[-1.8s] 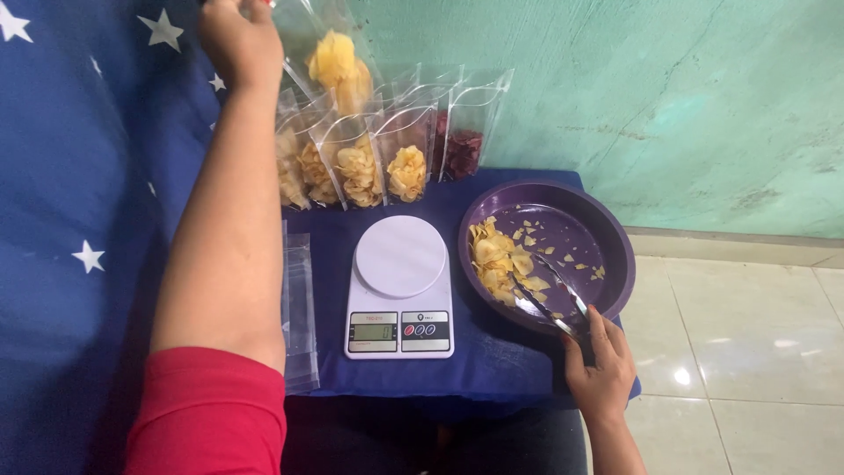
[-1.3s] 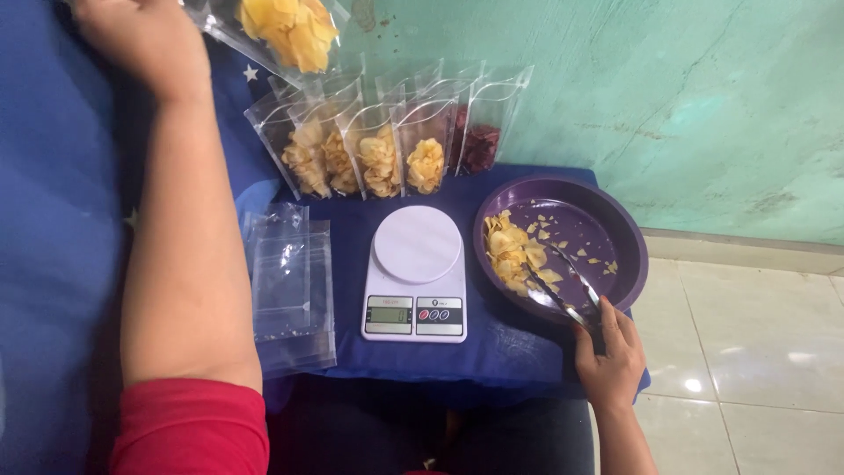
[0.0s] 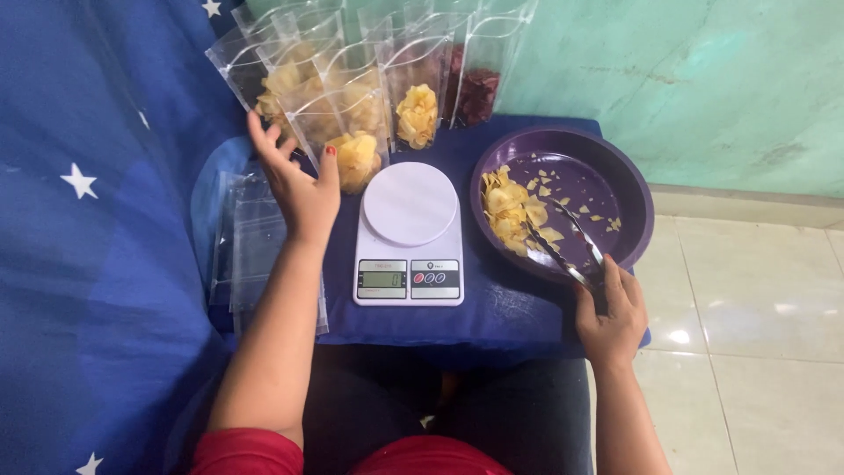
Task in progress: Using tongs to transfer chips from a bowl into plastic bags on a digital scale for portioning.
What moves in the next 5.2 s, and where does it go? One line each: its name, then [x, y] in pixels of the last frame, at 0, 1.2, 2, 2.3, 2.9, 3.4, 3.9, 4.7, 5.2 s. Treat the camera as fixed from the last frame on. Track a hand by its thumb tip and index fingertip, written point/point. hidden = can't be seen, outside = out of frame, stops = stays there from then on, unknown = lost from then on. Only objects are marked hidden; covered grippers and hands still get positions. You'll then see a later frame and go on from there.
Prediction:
metal tongs: [578, 249] [582, 253] [576, 208] [586, 235] [553, 208] [593, 251] [562, 236] [609, 253] [598, 257]
pile of loose yellow chips: [512, 211] [512, 211] [516, 195] [517, 195] [522, 175] [530, 176] stops
left hand: [332, 150]/[250, 117] [373, 169]/[316, 142] [369, 165]/[309, 135] stops
right hand: [580, 283]/[607, 258] [598, 286]/[615, 254] [598, 242]/[604, 217] [612, 256]/[611, 228] [573, 228]/[579, 204] [627, 263]/[623, 235] [602, 252]/[586, 223] [664, 283]/[638, 246] [644, 279]/[627, 244]

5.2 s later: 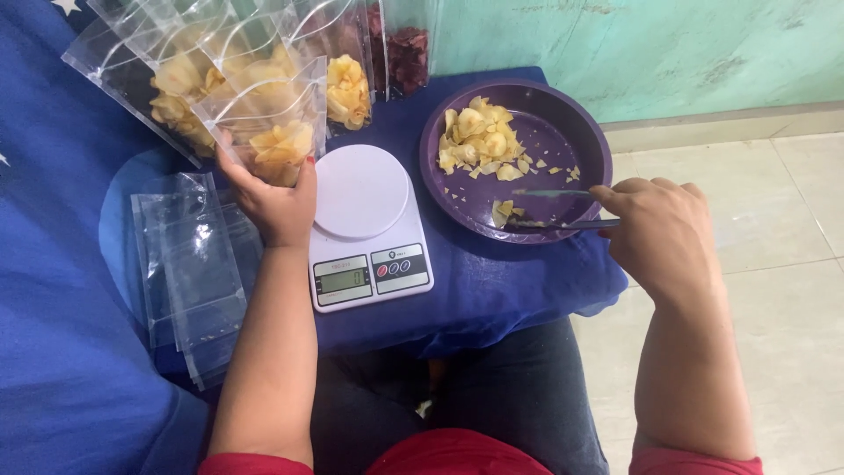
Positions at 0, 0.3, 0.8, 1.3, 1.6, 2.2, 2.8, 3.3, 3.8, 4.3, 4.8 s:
metal tongs: [564, 210] [567, 197] [572, 202] [541, 188] [529, 177] [530, 167] [542, 156] [535, 166] [529, 165] [558, 199] [556, 190]
right hand: [613, 224]/[591, 191] [600, 221]/[597, 187] [604, 225]/[603, 191] [592, 213]/[573, 179] [578, 205]/[563, 176] [569, 185]/[559, 162] [582, 174]/[569, 154] [586, 174]/[559, 160] [568, 168]/[559, 163] [614, 197]/[590, 196] [599, 194]/[579, 178]

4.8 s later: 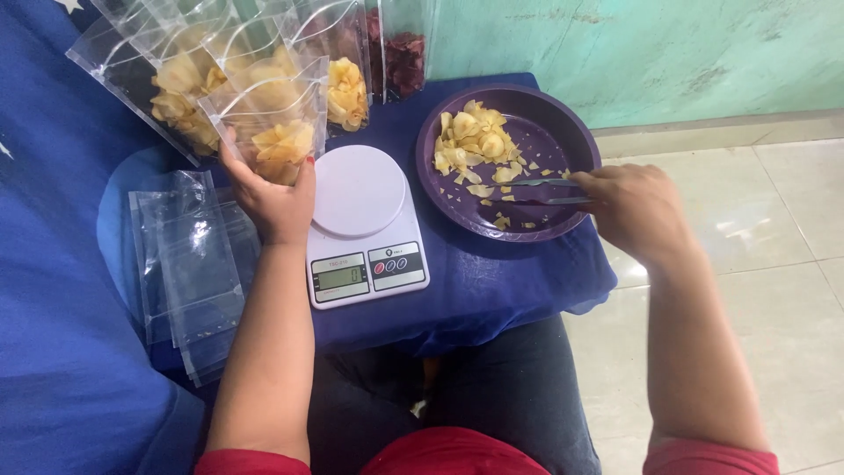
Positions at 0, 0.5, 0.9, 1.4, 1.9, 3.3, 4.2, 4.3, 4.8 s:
metal tongs: [547, 191] [538, 153] [519, 154] [566, 155] [515, 181] [478, 157] [432, 177] [431, 180] [425, 178]
clear zip bag of yellow chips: [273, 124] [274, 123] [272, 124] [271, 124] [270, 125] [345, 144] [364, 168] stops
left hand: [301, 160]/[227, 134] [303, 158]/[228, 131] [301, 160]/[225, 131] [300, 159]/[225, 135] [302, 158]/[226, 133] [314, 165]/[288, 133] [319, 165]/[323, 139] stops
right hand: [588, 195]/[569, 179] [567, 176]/[561, 155] [550, 175]/[546, 155] [595, 172]/[585, 158] [533, 190]/[526, 177] [534, 178]/[527, 151] [471, 192]/[454, 166] [475, 196]/[457, 169] [463, 185]/[449, 170]

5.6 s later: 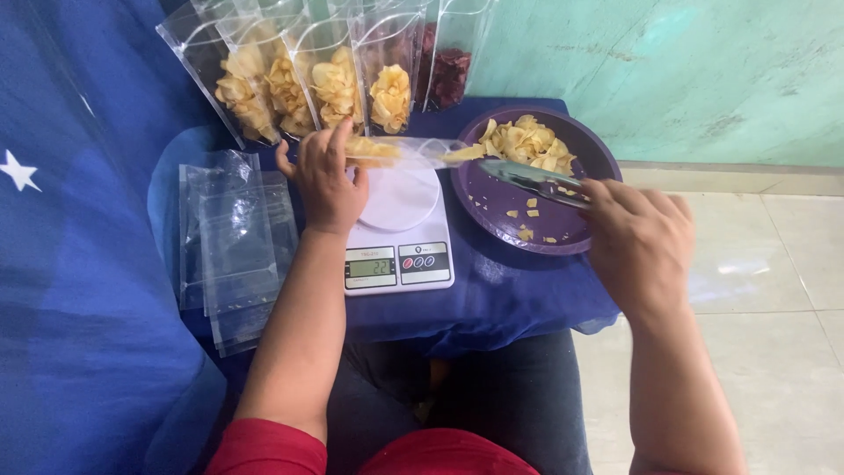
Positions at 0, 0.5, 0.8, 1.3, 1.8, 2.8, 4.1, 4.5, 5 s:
metal tongs: [538, 182] [561, 228] [581, 211] [561, 193] [547, 167] [580, 178] [608, 215] [581, 225] [573, 240]
clear zip bag of yellow chips: [396, 152] [384, 139] [388, 142] [398, 149] [399, 154] [396, 151] [370, 135] stops
long yellow chip: [463, 154] [439, 128] [441, 134] [450, 147] [462, 157] [488, 157] [511, 224] stops
left hand: [352, 165]/[348, 122] [362, 156]/[324, 119] [363, 156]/[327, 119] [363, 158]/[335, 122] [363, 165]/[342, 128] [360, 162]/[341, 125] [310, 153]/[338, 147] [313, 146]/[336, 143] [378, 185]/[369, 134]
right hand: [592, 201]/[579, 187] [615, 242]/[595, 229] [616, 236]/[614, 217] [606, 219]/[602, 191] [612, 176]/[601, 173] [637, 180]/[629, 185] [616, 265]/[630, 240] [589, 273]/[601, 248] [569, 274]/[596, 250]

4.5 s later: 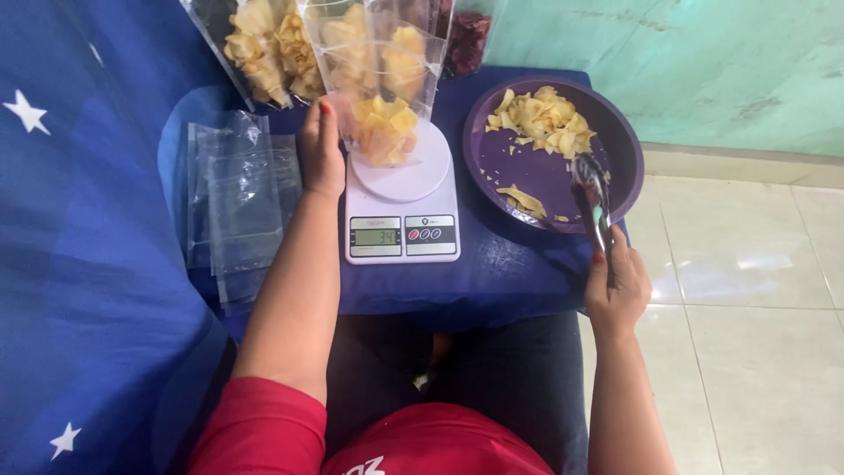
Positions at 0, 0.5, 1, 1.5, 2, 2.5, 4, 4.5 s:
metal tongs: [595, 205] [585, 220] [579, 222] [579, 222] [555, 203] [519, 192] [480, 188] [514, 188]
clear zip bag of yellow chips: [384, 106] [383, 102] [381, 94] [390, 74] [390, 135] [395, 141] [402, 153] [400, 149]
small clump of yellow chips: hidden hidden hidden hidden hidden hidden [396, 172] [432, 162]
left hand: [321, 109]/[345, 107] [385, 150]/[379, 98] [388, 166]/[377, 120] [374, 148]/[345, 97] [318, 106]/[325, 83] [326, 111]/[329, 86] [340, 120]/[339, 91] [336, 119]/[334, 91]
right hand: [599, 255]/[614, 229] [578, 254]/[608, 231] [577, 253]/[598, 240] [575, 255]/[597, 241] [572, 241]/[583, 223] [539, 220]/[556, 194] [511, 207]/[513, 185] [544, 210]/[552, 187]

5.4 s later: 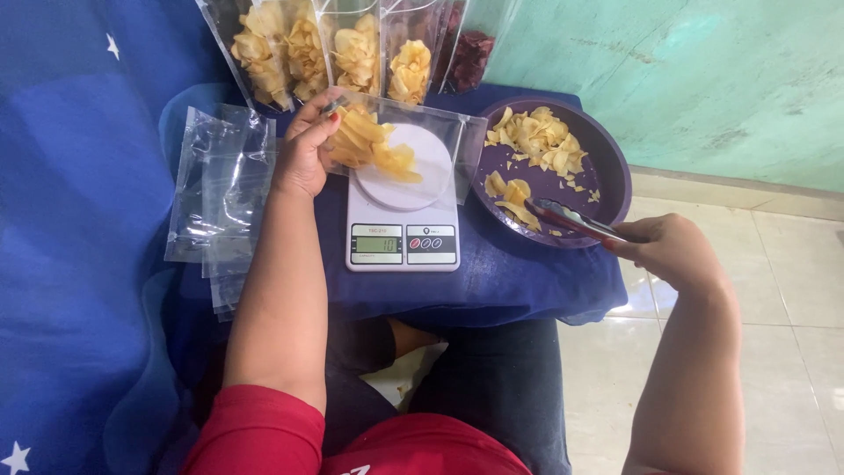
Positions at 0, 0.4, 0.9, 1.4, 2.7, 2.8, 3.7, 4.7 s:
metal tongs: [580, 223] [574, 227] [589, 223] [551, 183] [485, 199] [494, 198] [561, 219] [485, 198]
left hand: [337, 121]/[337, 92] [335, 116]/[335, 90] [334, 113]/[336, 88] [334, 111]/[336, 90] [347, 125]/[350, 104] [347, 124]/[350, 102] [341, 119]/[343, 94] [348, 123]/[351, 100]
right hand: [605, 243]/[604, 238] [601, 243]/[601, 247] [614, 239]/[612, 239] [568, 215]/[584, 189] [518, 217]/[515, 190] [530, 216]/[528, 191] [589, 240]/[591, 227] [518, 229]/[525, 210]

